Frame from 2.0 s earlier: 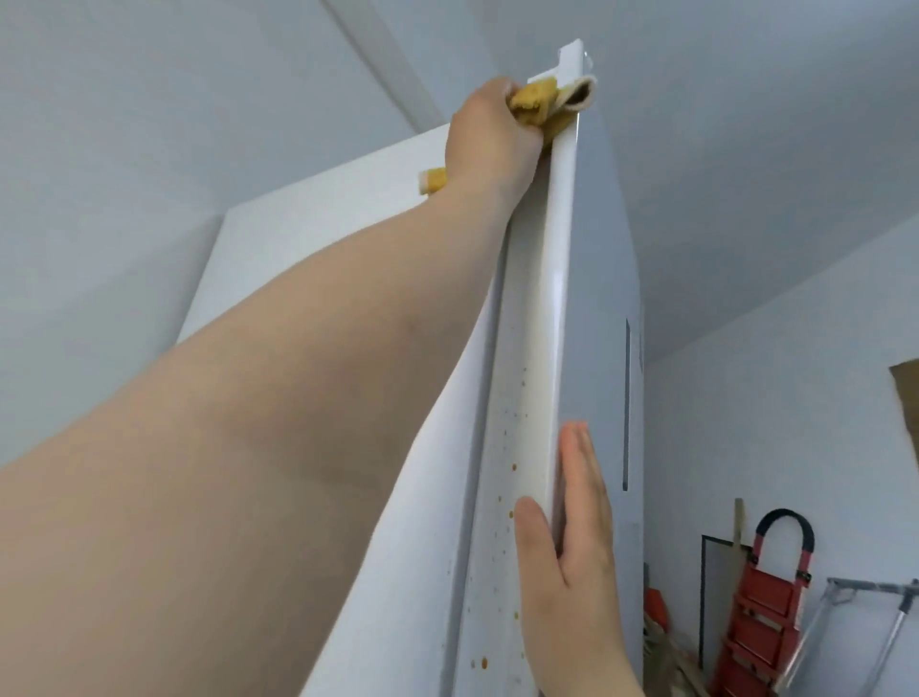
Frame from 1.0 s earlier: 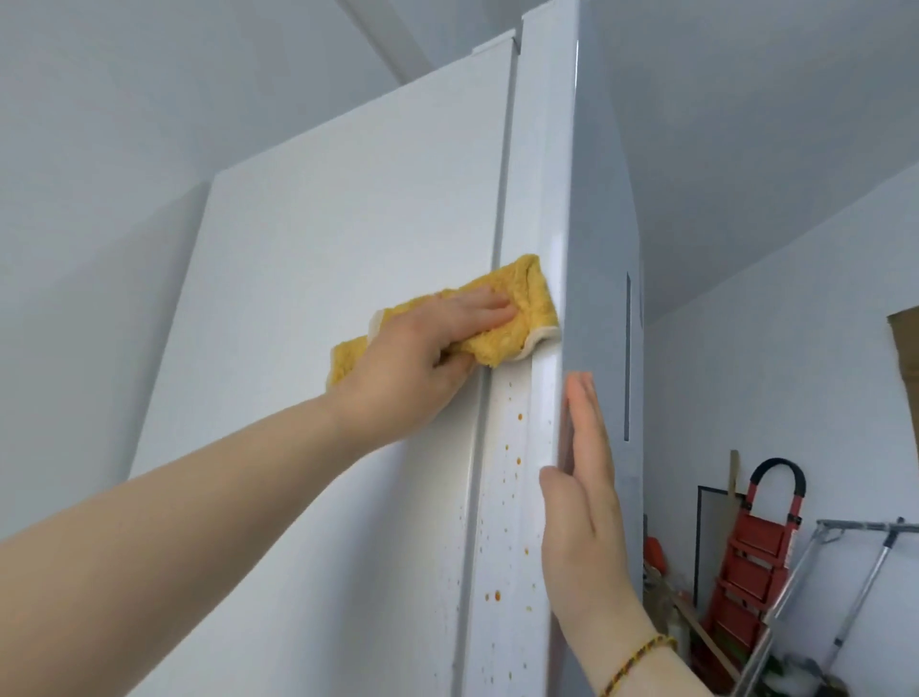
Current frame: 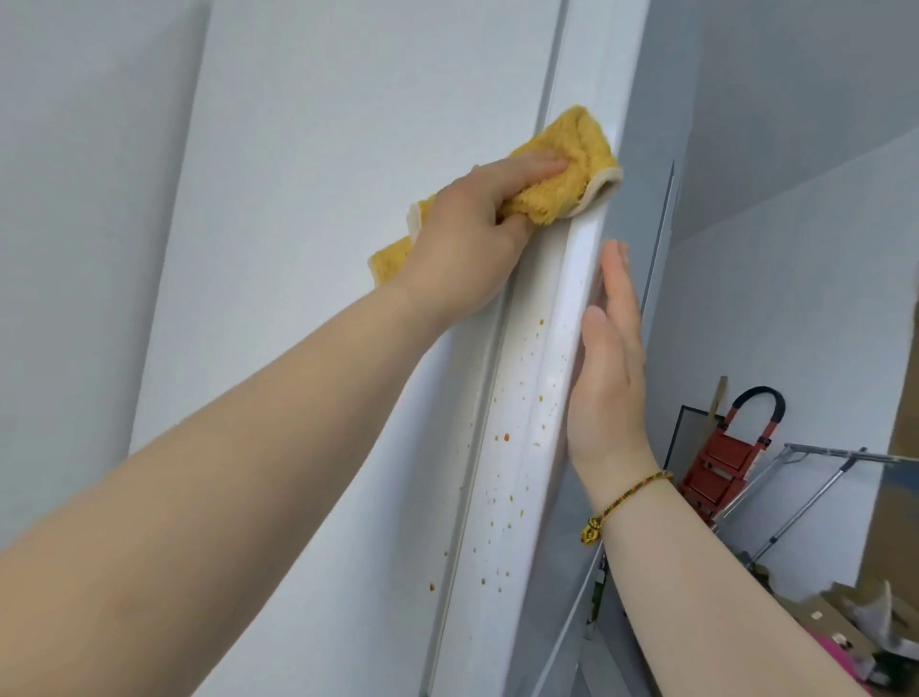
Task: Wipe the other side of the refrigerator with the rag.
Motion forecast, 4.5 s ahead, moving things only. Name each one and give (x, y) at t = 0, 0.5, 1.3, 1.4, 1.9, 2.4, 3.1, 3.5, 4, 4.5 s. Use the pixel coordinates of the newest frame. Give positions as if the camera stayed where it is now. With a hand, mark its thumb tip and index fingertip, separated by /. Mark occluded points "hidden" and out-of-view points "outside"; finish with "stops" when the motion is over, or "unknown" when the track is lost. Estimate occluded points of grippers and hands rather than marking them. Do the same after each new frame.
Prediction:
yellow and gray rag: (538, 184) (497, 320) (530, 390) (516, 433) (505, 476) (468, 635) (463, 661) outside stops
left hand: (526, 208)/(561, 151) (477, 344)/(533, 290) (499, 432)/(542, 358) (482, 480)/(528, 415) (473, 518)/(503, 448) (438, 668)/(488, 617) outside/(481, 640) outside outside outside
right hand: (585, 307)/(605, 240) (582, 315)/(596, 239) (602, 414)/(621, 348) (572, 474)/(592, 414) (554, 477)/(578, 425) (557, 478)/(583, 426) (558, 482)/(581, 427) (517, 637)/(538, 563) (505, 683)/(524, 606) (507, 674)/(530, 608)

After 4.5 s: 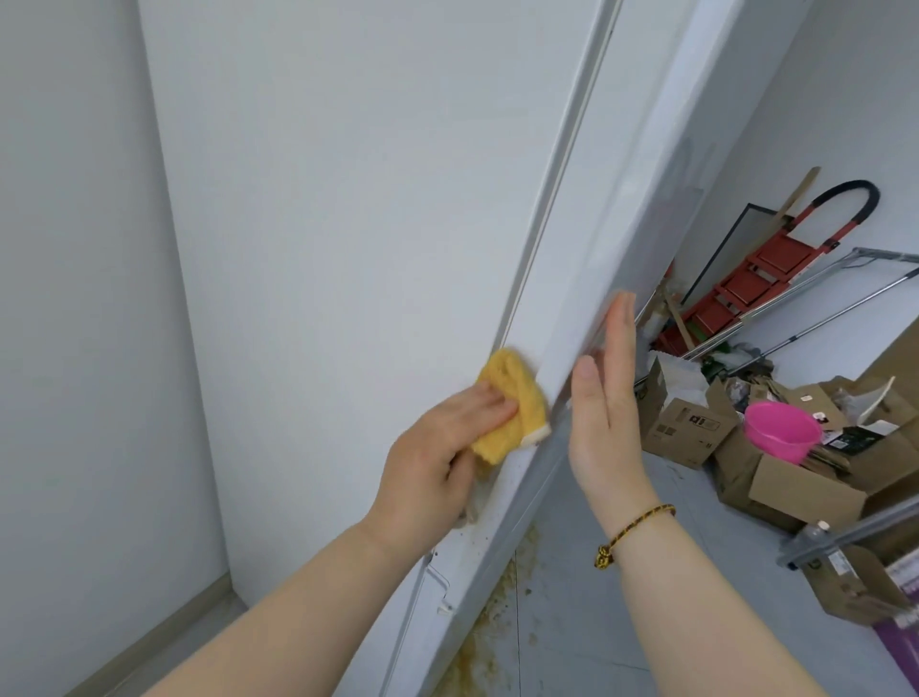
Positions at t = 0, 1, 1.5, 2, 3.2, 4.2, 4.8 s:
yellow and gray rag: (508, 407) (477, 477) (490, 468) (447, 513) (421, 593) (418, 565) (428, 540)
left hand: (463, 441)/(509, 388) (454, 480)/(487, 466) (465, 482)/(494, 461) (408, 550)/(444, 496) (401, 613)/(432, 563) (396, 603)/(413, 552) (414, 571)/(441, 520)
right hand: (577, 349)/(613, 293) (518, 510)/(545, 427) (520, 511)/(543, 427) (522, 514)/(546, 434) (506, 545)/(528, 451) (487, 536)/(525, 452) (507, 548)/(527, 456)

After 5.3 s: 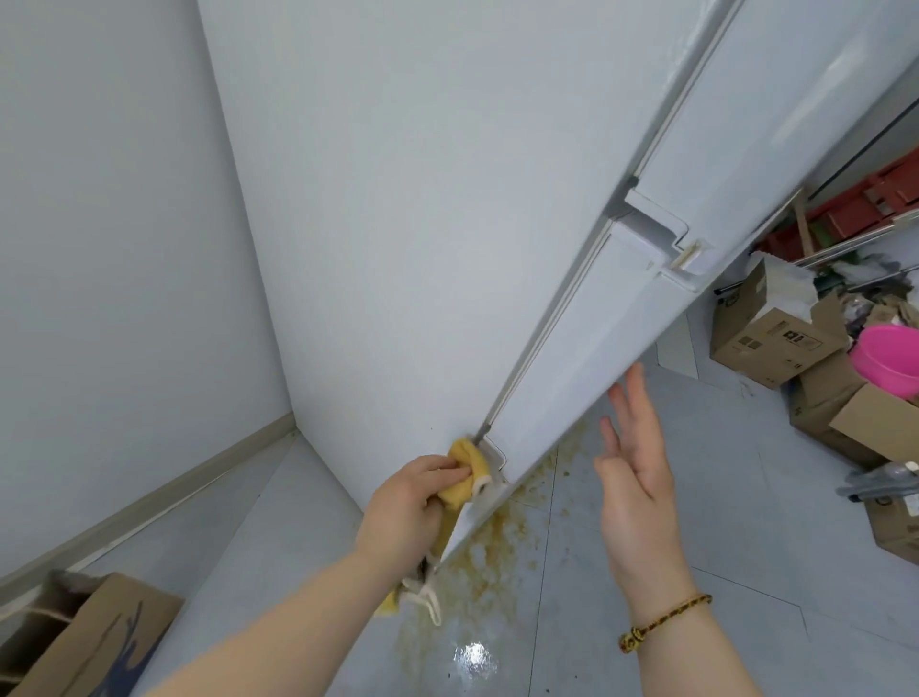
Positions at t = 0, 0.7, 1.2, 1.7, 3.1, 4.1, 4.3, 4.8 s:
yellow and gray rag: (461, 481) (484, 492) (463, 484) (486, 487) (474, 497) (428, 427) (418, 468) (431, 461)
left hand: (427, 484)/(470, 454) (458, 507)/(496, 484) (453, 480)/(468, 498) (473, 500)/(502, 485) (455, 506)/(477, 497) (418, 449)/(426, 424) (406, 483)/(422, 456) (442, 469)/(449, 464)
right hand: (593, 451)/(625, 361) (527, 516)/(542, 455) (489, 515)/(518, 489) (478, 509)/(526, 491) (514, 502)/(521, 476) (513, 509)/(522, 474) (510, 514)/(519, 477) (497, 521)/(517, 482)

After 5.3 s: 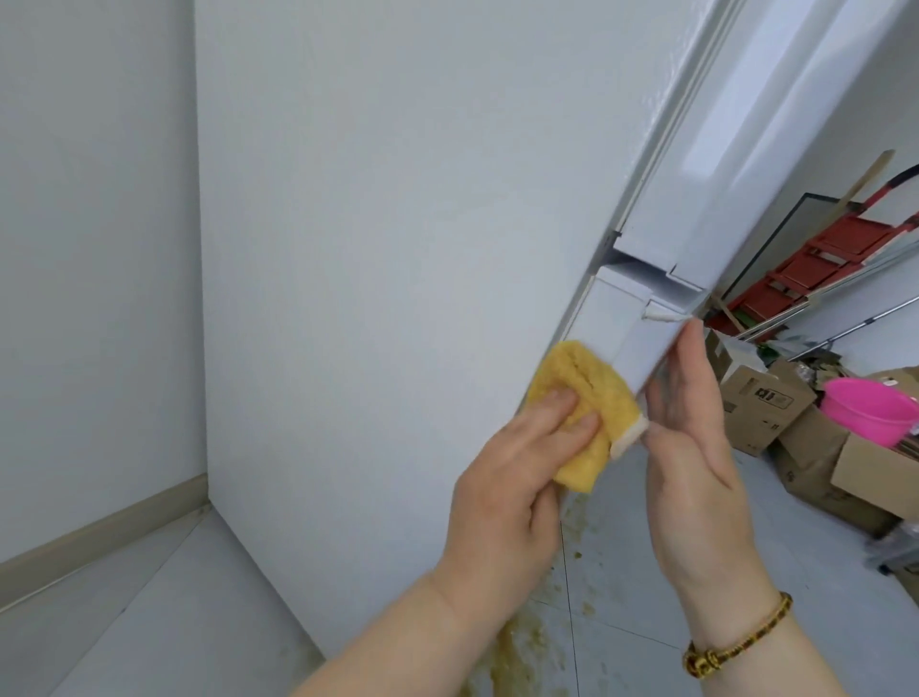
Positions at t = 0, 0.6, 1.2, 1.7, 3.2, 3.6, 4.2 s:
yellow and gray rag: (582, 412) (552, 458) (545, 489) (477, 569) (391, 605) hidden hidden
left hand: (543, 460)/(593, 401) (514, 469)/(558, 447) (541, 505)/(584, 484) (452, 602)/(496, 564) (380, 621)/(392, 587) unknown
right hand: (639, 425)/(687, 320) (627, 434)/(662, 323) (633, 428)/(683, 333) (617, 489)/(665, 411) (548, 541)/(586, 432) unknown

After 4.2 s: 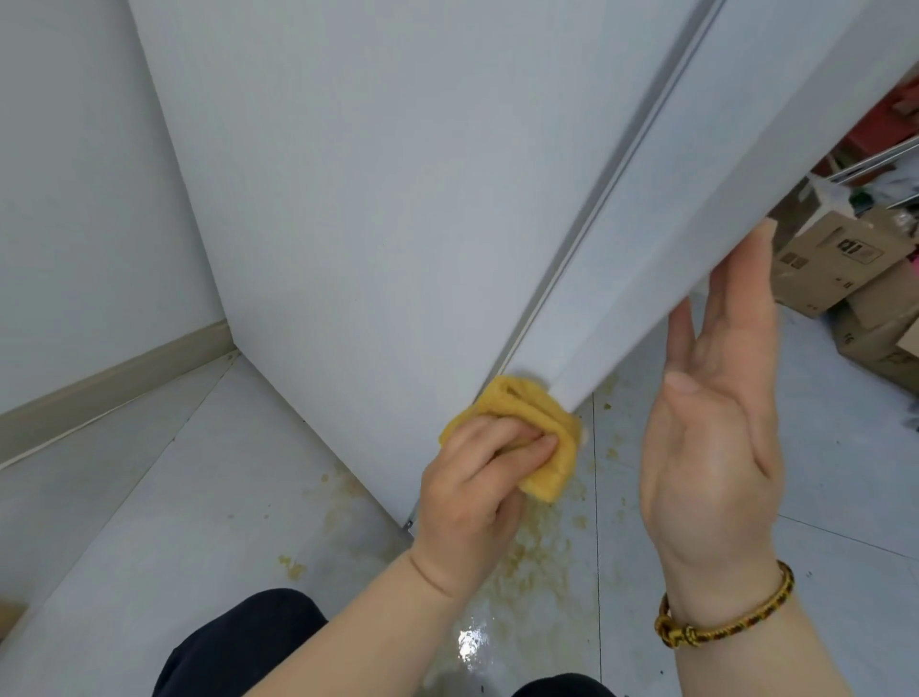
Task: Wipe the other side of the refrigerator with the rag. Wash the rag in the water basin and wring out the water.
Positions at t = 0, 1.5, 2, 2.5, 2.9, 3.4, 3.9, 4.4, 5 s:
yellow and gray rag: hidden hidden hidden hidden (449, 505) (294, 254) hidden hidden hidden

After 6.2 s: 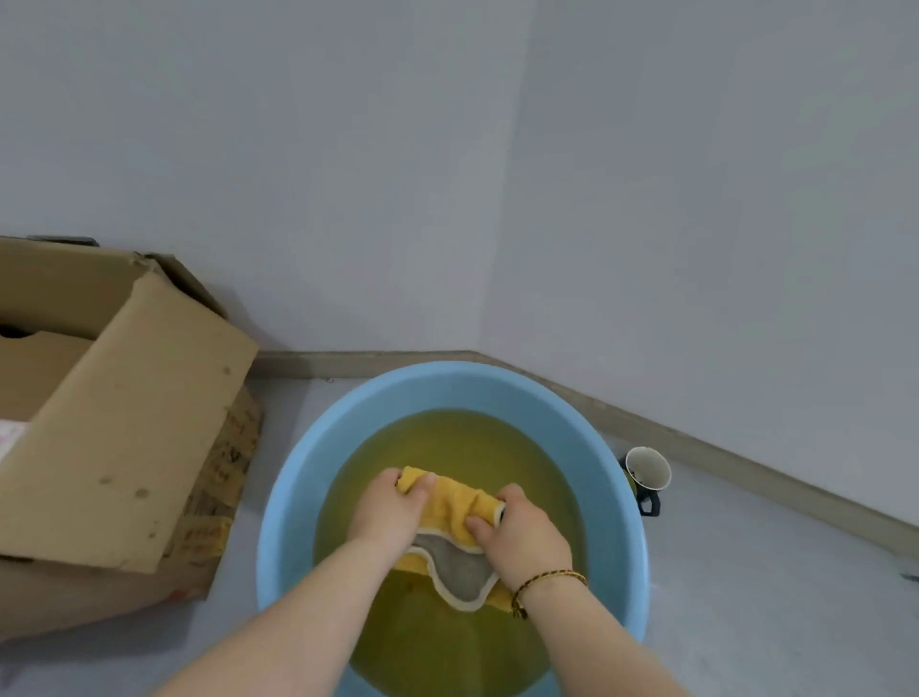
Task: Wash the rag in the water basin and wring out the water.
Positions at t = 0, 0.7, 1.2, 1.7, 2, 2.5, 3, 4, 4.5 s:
yellow and gray rag: (452, 529) (456, 522) (462, 460) (435, 495) (451, 527) (450, 536) (456, 480) (469, 501) (460, 493)
left hand: (426, 466)/(408, 465) (448, 483)/(427, 483) (448, 426)/(456, 437) (425, 449)/(446, 478) (449, 474)/(423, 470) (441, 467)/(410, 451) (452, 408)/(468, 450) (454, 467)/(466, 448) (429, 446)/(456, 422)
right hand: (467, 507)/(486, 495) (479, 512)/(478, 510) (474, 423)/(473, 444) (427, 465)/(442, 498) (463, 490)/(479, 497) (466, 516)/(472, 485) (445, 499)/(449, 463) (447, 522)/(456, 513) (435, 476)/(417, 448)

